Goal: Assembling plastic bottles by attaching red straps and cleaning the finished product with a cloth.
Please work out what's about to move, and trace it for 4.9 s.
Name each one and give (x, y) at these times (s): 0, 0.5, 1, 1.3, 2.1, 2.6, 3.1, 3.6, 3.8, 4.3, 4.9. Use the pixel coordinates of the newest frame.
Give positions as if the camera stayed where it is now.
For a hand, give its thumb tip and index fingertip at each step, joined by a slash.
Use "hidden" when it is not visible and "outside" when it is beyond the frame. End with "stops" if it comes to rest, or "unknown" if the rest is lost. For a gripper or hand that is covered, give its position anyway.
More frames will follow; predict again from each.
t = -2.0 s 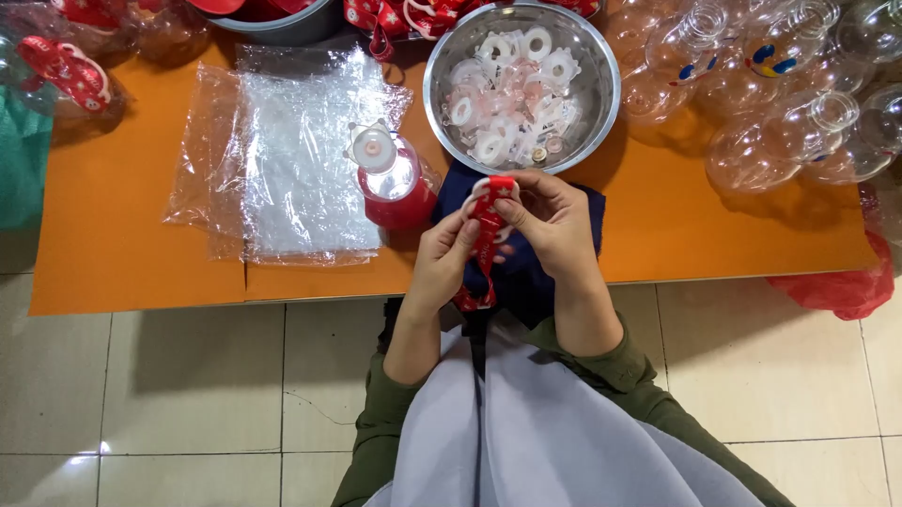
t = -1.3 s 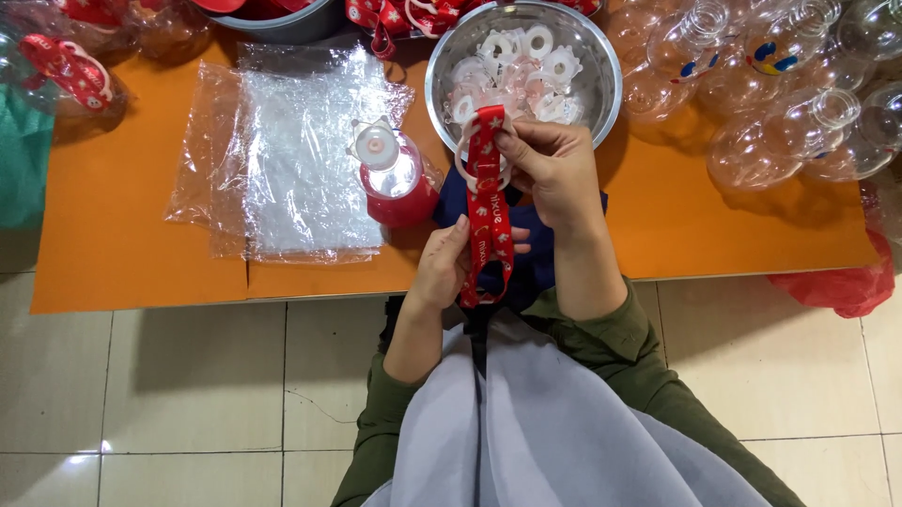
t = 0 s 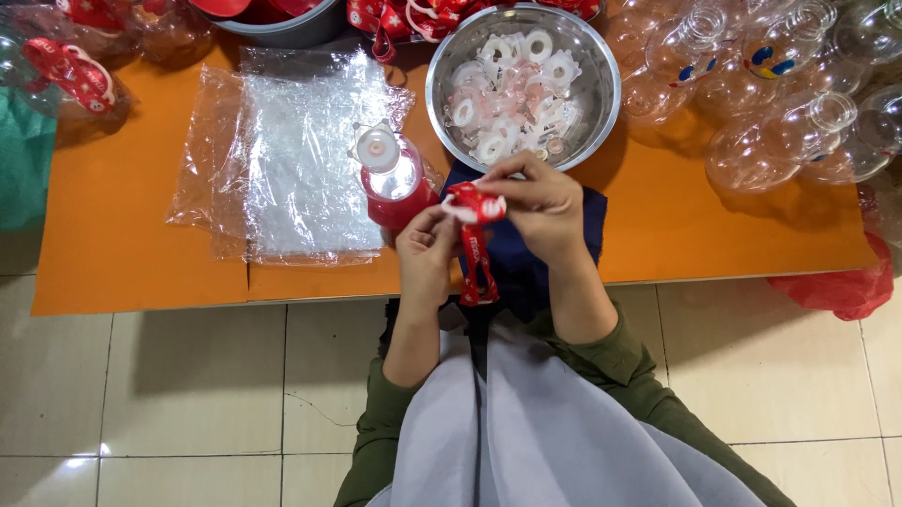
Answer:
red patterned strap with white ring: (475, 232) (466, 241) (488, 186) (493, 170) (517, 174) (512, 171) (521, 167) (521, 178) (526, 179) (515, 184) (497, 192)
left hand: (454, 214)/(463, 205) (444, 221)/(437, 191) (475, 241)/(471, 223) (450, 241)/(450, 228) (431, 243)/(410, 210) (423, 256)/(452, 251) (428, 253)/(423, 233) (450, 275)/(468, 282) (482, 286)/(491, 285) (493, 291)/(497, 277) (500, 304)/(503, 286)
right hand: (481, 192)/(477, 187) (488, 214)/(486, 181) (490, 134)/(496, 146) (521, 122)/(519, 112) (569, 124)/(564, 118) (556, 107)/(549, 101) (573, 101)/(567, 100) (564, 108)/(560, 109) (563, 108)/(560, 106) (535, 121)/(534, 121) (497, 133)/(495, 123)

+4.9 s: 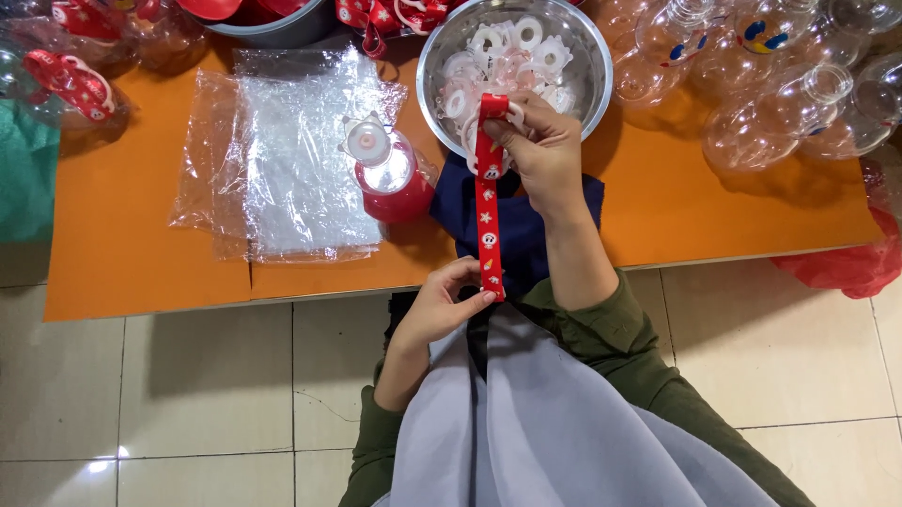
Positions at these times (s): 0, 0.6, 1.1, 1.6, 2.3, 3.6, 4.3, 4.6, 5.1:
red patterned strap with white ring: (489, 183) (477, 227) (450, 213) (467, 218) (440, 232) (456, 222) (446, 228) stops
clear plastic bag: (310, 163) (310, 163) (310, 163) (310, 163) (310, 163) (310, 163) (300, 169) (286, 167) (345, 242)
left hand: (496, 293)/(500, 276) (490, 298)/(470, 223) (449, 237)/(455, 223) (455, 235)/(456, 218) (428, 241)/(417, 212) (439, 235)/(438, 223) (304, 232)/(289, 226) (257, 253)/(255, 251) (292, 279)/(298, 277)
right hand: (486, 123)/(483, 114) (473, 187)/(468, 177) (473, 207)/(438, 220) (460, 222)/(459, 206) (477, 236)/(456, 205) (465, 238)/(472, 202) (325, 268)/(315, 254) (305, 258)/(292, 227) (366, 191)/(342, 160)

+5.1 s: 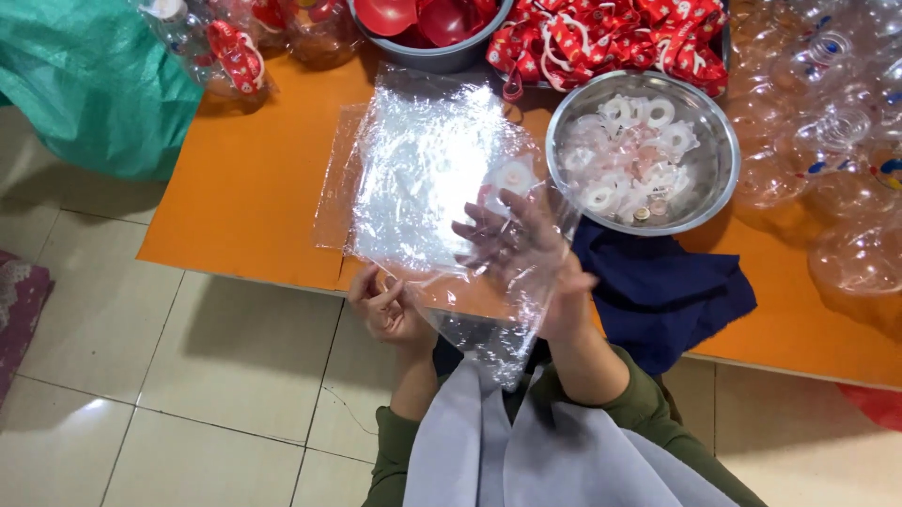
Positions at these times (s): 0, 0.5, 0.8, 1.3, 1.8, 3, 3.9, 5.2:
clear plastic bag: (472, 261) (520, 239) (580, 233) (587, 261) (530, 252) (495, 244) (426, 247) (407, 212)
left hand: (396, 280)/(402, 280) (420, 282)/(391, 257) (464, 271)/(472, 248) (483, 274)/(480, 266) (437, 258)/(442, 254) (393, 246)/(399, 252) (541, 364)/(500, 318) (380, 277)/(374, 269)
right hand: (539, 224)/(498, 187) (614, 252)/(603, 211) (661, 263)/(639, 228) (681, 271)/(658, 248) (602, 290)/(592, 260) (638, 241)/(636, 241) (518, 240)/(514, 249) (474, 196)/(501, 150)

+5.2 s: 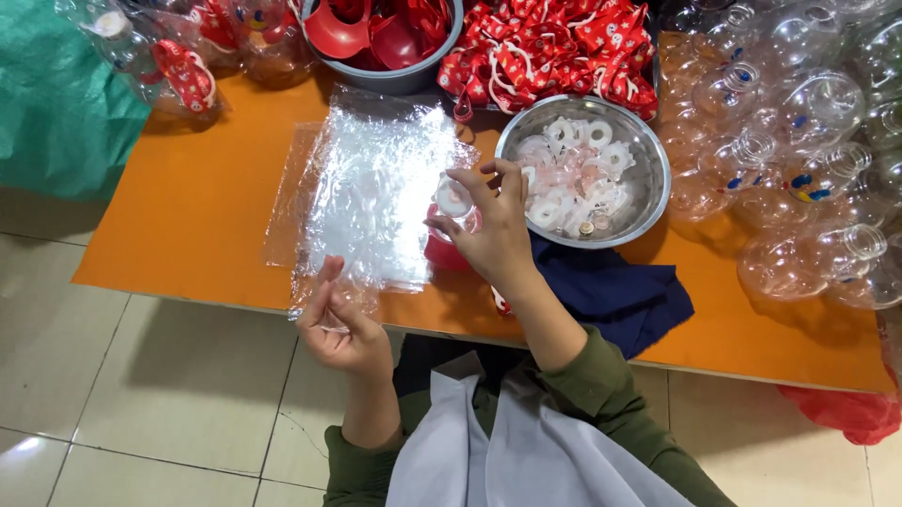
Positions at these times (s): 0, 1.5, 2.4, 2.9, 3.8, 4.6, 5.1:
clear snowman bottle with red cape and crown cap: (454, 220) (529, 228) (527, 233) (513, 233) (526, 227) (531, 224) (573, 209)
clear plastic bag: (359, 232) (390, 233) (401, 225) (408, 222) (374, 269) (401, 243) (411, 229)
left hand: (333, 296)/(326, 288) (429, 244)/(424, 211) (416, 248)/(411, 215) (432, 267)/(428, 230) (626, 365)/(624, 320) (518, 268)/(515, 249) (432, 229)/(436, 225)
right hand: (427, 216)/(451, 172) (609, 239)/(617, 213) (609, 245)/(612, 209) (585, 251)/(605, 216) (582, 259)/(616, 227) (561, 260)/(619, 245) (620, 258)/(673, 248)

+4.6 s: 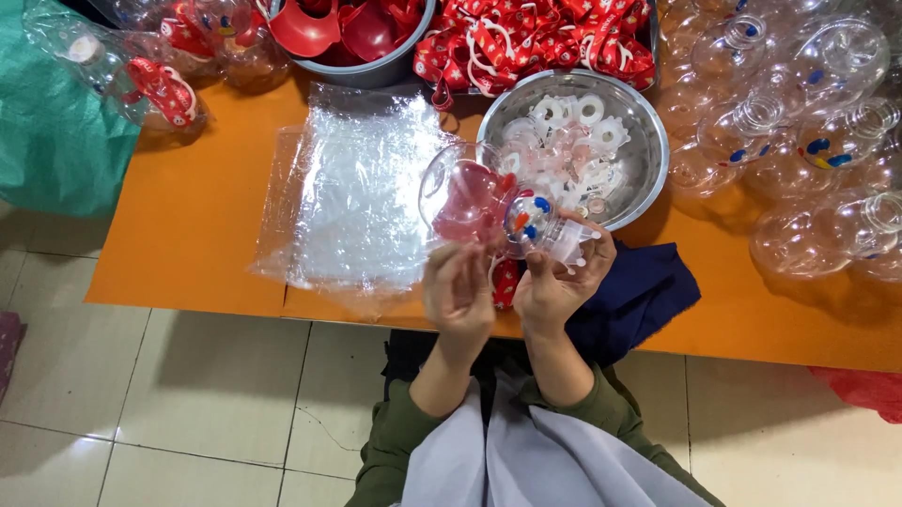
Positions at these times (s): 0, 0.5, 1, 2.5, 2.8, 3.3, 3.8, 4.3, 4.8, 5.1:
clear snowman bottle with red cape and crown cap: (502, 213) (546, 194) (523, 224) (497, 226) (504, 223) (485, 229) (469, 243) (462, 276) (450, 302) (444, 315)
clear plastic bag: (359, 246) (364, 232) (378, 229) (302, 187) (308, 200) (321, 203) (314, 201) (388, 207) (405, 195) (403, 199)
left hand: (486, 262)/(478, 243) (386, 230)/(391, 225) (412, 234)/(421, 208) (494, 259)/(505, 228) (508, 264)/(470, 213) (504, 247)/(489, 216) (492, 249)/(468, 222) (482, 275)/(440, 247) (462, 307)/(429, 285) (468, 335)/(437, 288)
right hand: (534, 249)/(597, 228) (597, 244)/(656, 229) (609, 254)/(632, 221) (529, 266)/(593, 235) (542, 265)/(605, 239) (496, 279)/(568, 262) (482, 302)/(546, 285) (530, 221)/(539, 197) (483, 209)/(469, 183) (459, 221)/(441, 185)

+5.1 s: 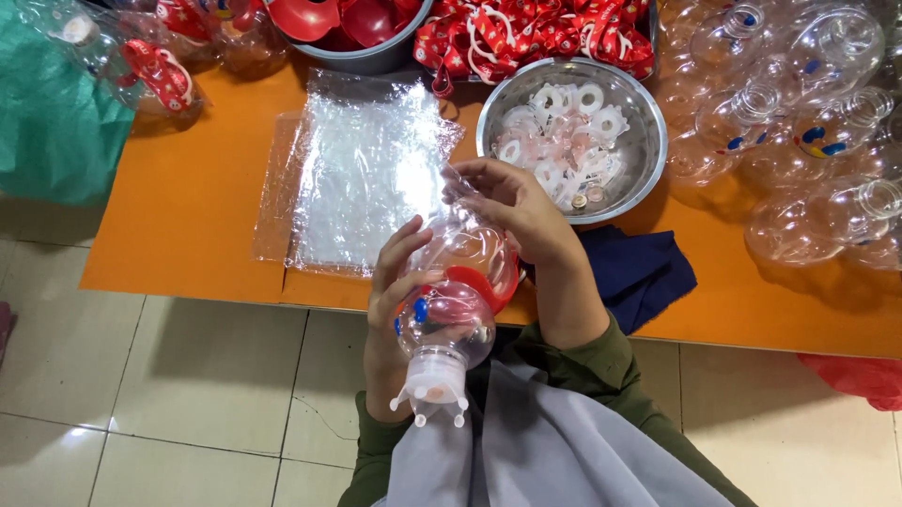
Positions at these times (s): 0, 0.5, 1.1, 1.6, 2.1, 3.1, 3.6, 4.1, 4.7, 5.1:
clear snowman bottle with red cape and crown cap: (452, 299) (448, 289) (447, 288) (453, 290) (464, 293) (481, 296) (445, 289) (431, 286) (405, 289) (383, 282)
clear plastic bag: (411, 183) (410, 186) (422, 185) (421, 184) (421, 180) (405, 165) (426, 169) (417, 165) (399, 160) (404, 170)
left hand: (476, 320)/(446, 271) (477, 322)/(434, 268) (458, 291)/(425, 256) (481, 304)/(439, 261) (487, 308)/(451, 266) (489, 306)/(473, 289) (450, 293)/(420, 269) (439, 279)/(402, 270) (420, 252)/(365, 270) (449, 290)/(350, 258)
right hand: (467, 206)/(448, 171) (463, 208)/(461, 195) (496, 208)/(494, 204) (494, 215)/(494, 205) (500, 211)/(503, 202) (499, 211)/(494, 207) (501, 215)/(512, 197) (475, 224)/(480, 212) (465, 223)/(470, 218) (468, 230)/(458, 219)

